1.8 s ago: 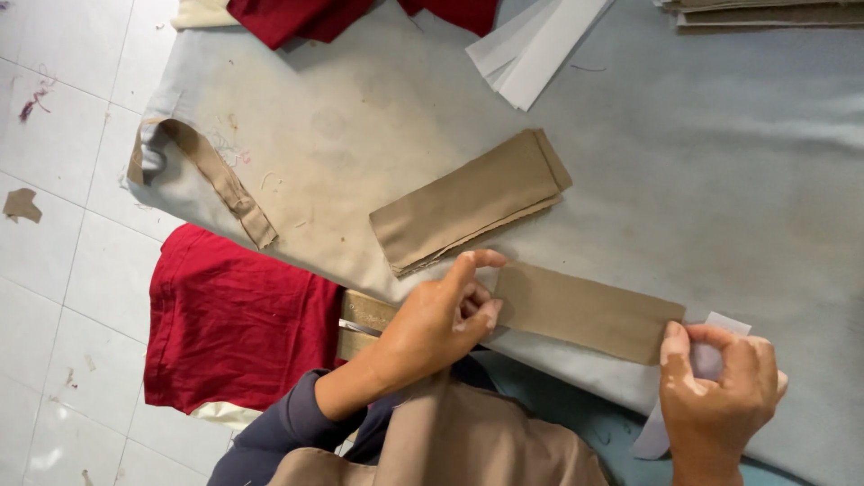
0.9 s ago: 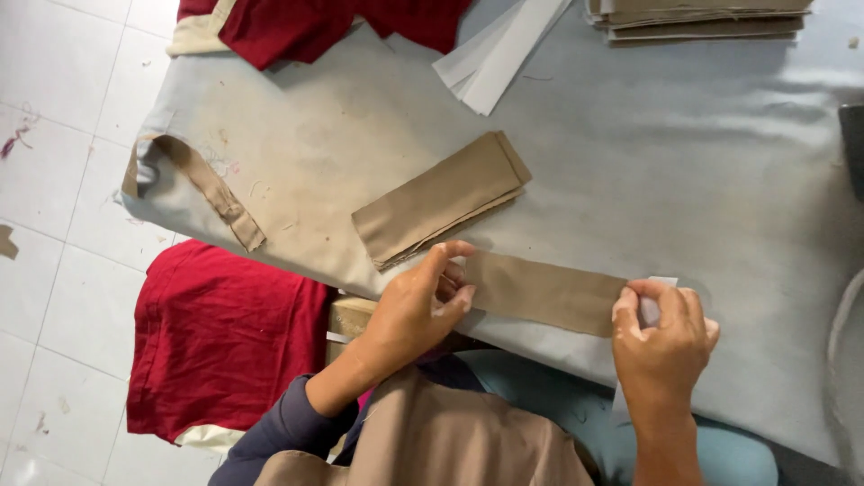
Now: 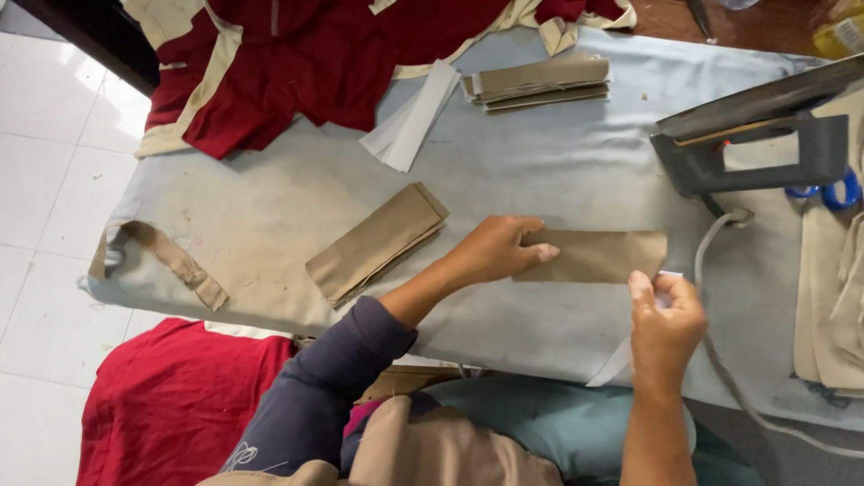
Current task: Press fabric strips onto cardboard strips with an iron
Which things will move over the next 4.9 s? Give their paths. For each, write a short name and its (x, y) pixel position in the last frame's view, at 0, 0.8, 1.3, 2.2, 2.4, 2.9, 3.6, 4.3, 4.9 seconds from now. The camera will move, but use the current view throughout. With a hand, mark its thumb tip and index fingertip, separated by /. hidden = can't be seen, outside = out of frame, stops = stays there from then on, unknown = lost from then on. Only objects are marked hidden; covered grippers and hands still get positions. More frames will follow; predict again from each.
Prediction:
white stiffener strip: (629, 348) (622, 332) (609, 247) (590, 258) (590, 260) (589, 262) (599, 257) (589, 258) (534, 255)
dark grey clothes iron: (756, 135) (756, 135) (756, 135) (756, 135) (756, 135) (756, 135) (756, 135) (674, 237) (662, 291)
left hand: (552, 254)/(536, 254) (553, 231)/(554, 203) (567, 245)/(575, 256) (528, 240)/(517, 246) (526, 242)/(516, 248) (526, 246)/(514, 250) (528, 247)/(520, 248) (524, 245)/(516, 247) (520, 249)/(513, 253)
right hand: (640, 276)/(645, 289) (647, 280)/(651, 278) (666, 257)/(692, 247) (650, 280)/(649, 287) (649, 279)/(650, 289) (649, 282)/(649, 291) (768, 206)/(819, 190) (663, 218)/(719, 216) (656, 299)/(709, 284)

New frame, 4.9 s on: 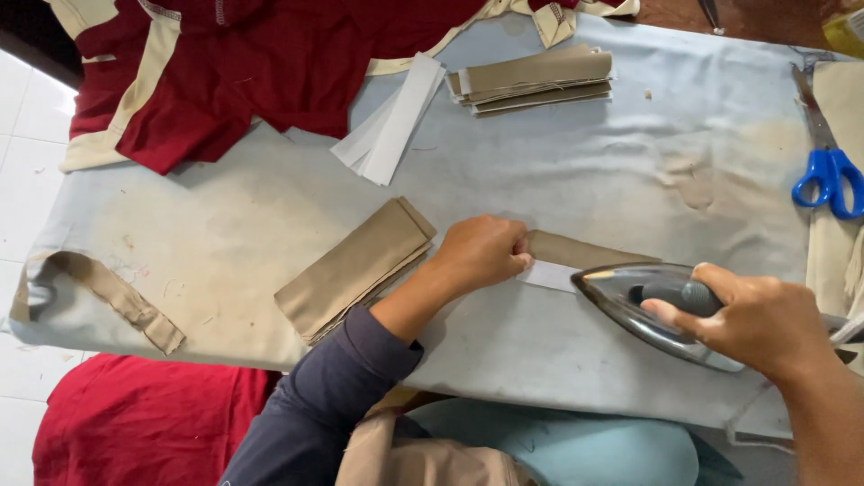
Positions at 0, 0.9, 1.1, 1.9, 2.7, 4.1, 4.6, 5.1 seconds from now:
tan fabric strip: (591, 254) (591, 254) (591, 254) (591, 254) (591, 254) (591, 254) (606, 251) (574, 241)
dark grey clothes iron: (675, 311) (604, 294) (601, 294) (617, 288) (623, 265) (694, 258) (770, 238) (770, 238)
left hand: (519, 257)/(511, 262) (510, 173)/(497, 188) (503, 166)/(494, 180) (498, 157)/(492, 172) (503, 159)/(505, 160) (549, 238)/(552, 220) (539, 239)/(535, 231) (526, 228)/(540, 214)
right hand: (659, 308)/(714, 292) (571, 275)/(636, 282) (565, 270)/(629, 282) (576, 265)/(638, 271) (572, 243)/(628, 244) (677, 182)/(726, 217) (669, 206)/(669, 195) (614, 263)/(612, 248)

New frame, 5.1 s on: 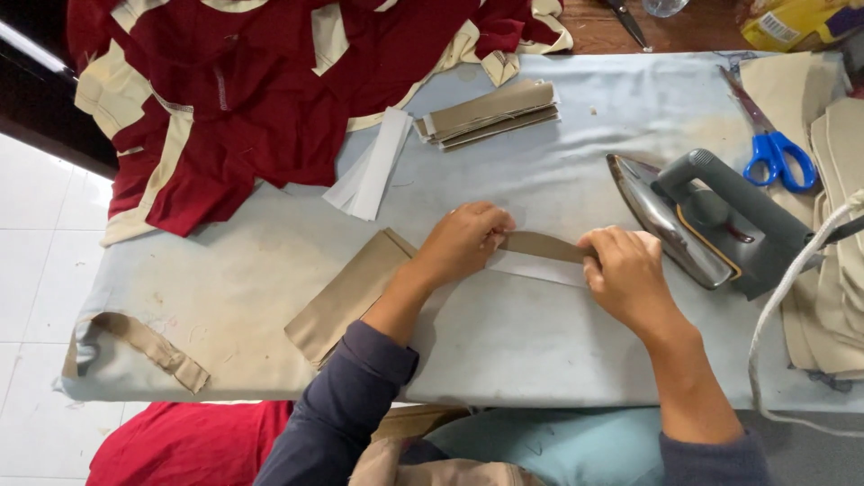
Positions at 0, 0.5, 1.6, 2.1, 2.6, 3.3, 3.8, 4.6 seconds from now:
tan fabric strip: (544, 248) (553, 269) (489, 265) (489, 265) hidden hidden hidden hidden
dark grey clothes iron: (713, 223) (713, 223) (592, 276) (586, 287) (552, 283) (548, 276) (546, 289) (561, 295)
left hand: (498, 242)/(507, 228) (490, 262)/(497, 262) (470, 211)/(472, 213) (455, 191)/(458, 192) (420, 179)/(426, 171) (416, 172)/(418, 160) (419, 173)/(421, 160) (425, 177)/(429, 165)
right hand: (589, 265)/(583, 251) (615, 285)/(603, 268) (555, 251)/(604, 256) (559, 265)/(607, 271) (511, 258)/(556, 256) (501, 243)/(545, 238) (503, 259)/(544, 252) (514, 265)/(553, 258)

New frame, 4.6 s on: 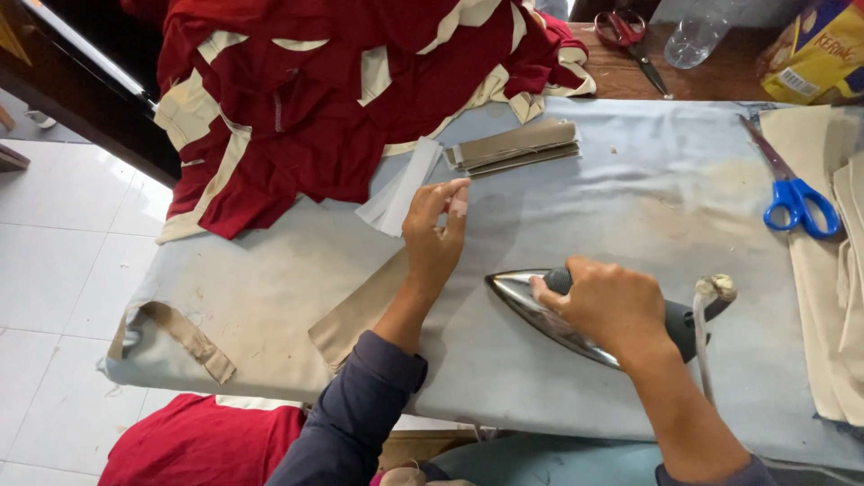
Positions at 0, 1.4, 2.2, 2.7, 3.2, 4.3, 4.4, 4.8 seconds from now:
tan fabric strip: hidden (573, 279) (526, 104) (506, 107) stops
dark grey clothes iron: (585, 313) (703, 263) (688, 229) (675, 221) (662, 213) stops
tan fabric strip: (359, 309) (359, 309) (359, 309) (359, 309) (364, 270) (533, 290) (542, 298) (539, 276)
left hand: (462, 190)/(467, 179) (519, 270)/(515, 269) (482, 114)/(493, 110) (374, 236)/(376, 221) (363, 268)/(368, 263) (510, 262)/(520, 278) (503, 246)/(509, 270) (500, 265)/(502, 271)
right hand: (540, 280)/(579, 278) (660, 202)/(694, 223) (664, 186)/(696, 214) unknown

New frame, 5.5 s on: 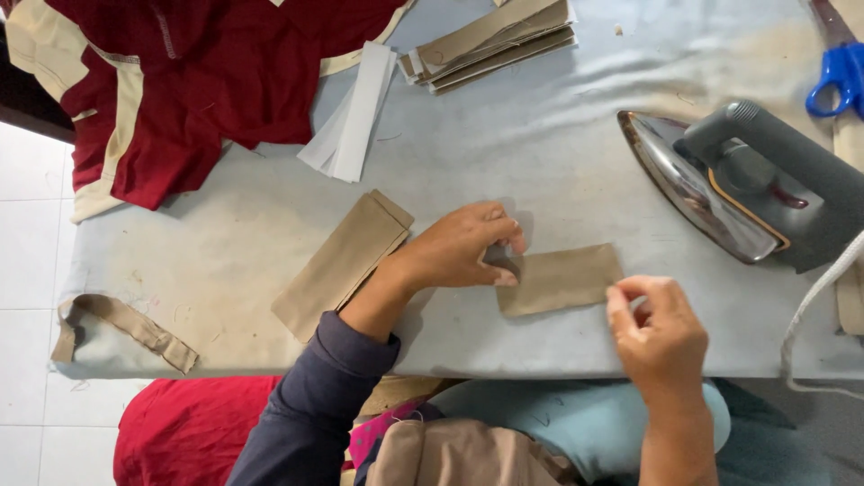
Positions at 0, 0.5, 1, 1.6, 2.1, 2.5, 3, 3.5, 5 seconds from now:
tan fabric strip: (558, 279) (555, 279) (559, 277) (591, 266) (590, 257) (597, 255) (597, 248) (596, 245) (594, 241)
white stiffener strip: (362, 111) (362, 111) (362, 111) (362, 111) (362, 111) (362, 111) (380, 105) (375, 109) (604, 267)
left hand: (509, 283)/(517, 256) (510, 280)/(510, 253) (511, 277)/(504, 258) (519, 241)/(506, 239) (459, 174)/(463, 172) (407, 156)/(372, 124) (389, 151)/(363, 125) (390, 140)/(383, 132) (529, 248)/(517, 256)
right hand: (620, 292)/(623, 289) (595, 313)/(582, 306) (590, 298)/(614, 277) (666, 284)/(670, 301) (675, 283)/(698, 286) (673, 279)/(686, 287) (669, 278)/(679, 287) (662, 281)/(671, 286) (670, 276)/(693, 260)

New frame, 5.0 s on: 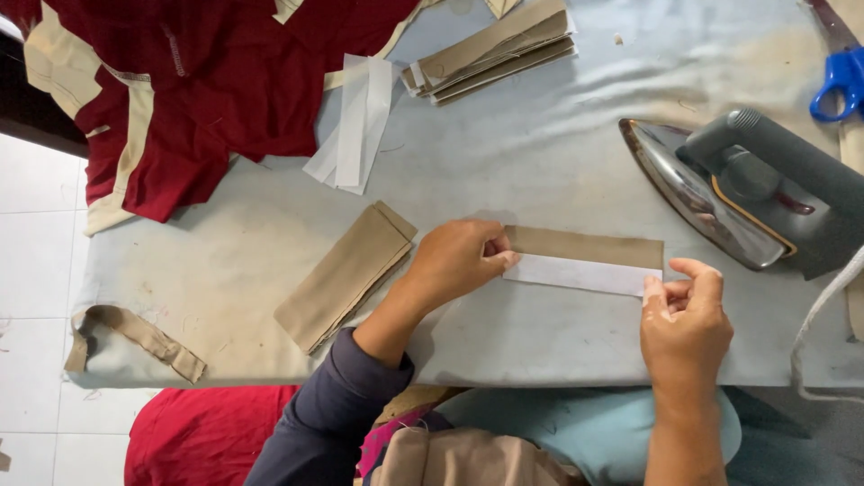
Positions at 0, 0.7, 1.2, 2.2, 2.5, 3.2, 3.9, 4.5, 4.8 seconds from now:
dark grey clothes iron: (743, 189) (743, 189) (743, 189) (663, 296) (614, 292) (567, 291) (615, 301) (656, 307) (567, 295)
white stiffener strip: (581, 275) (578, 277) (580, 280) (503, 283) (503, 283) (503, 283) (503, 283) (503, 283) hidden
left hand: (510, 256)/(499, 264) (511, 261)/(498, 268) (512, 265)/(499, 260) (489, 255)/(485, 256) (459, 191)/(438, 204) (444, 182)/(430, 195) (457, 190)/(446, 198) (490, 205)/(486, 198) (448, 185)/(448, 188)
right hand: (654, 282)/(676, 267) (653, 284)/(672, 270) (776, 205)/(817, 187) (643, 280)/(704, 284) (593, 269)/(643, 268) (539, 260)/(597, 275) (589, 261)/(647, 273) (634, 276)/(684, 267) (542, 254)/(590, 266)

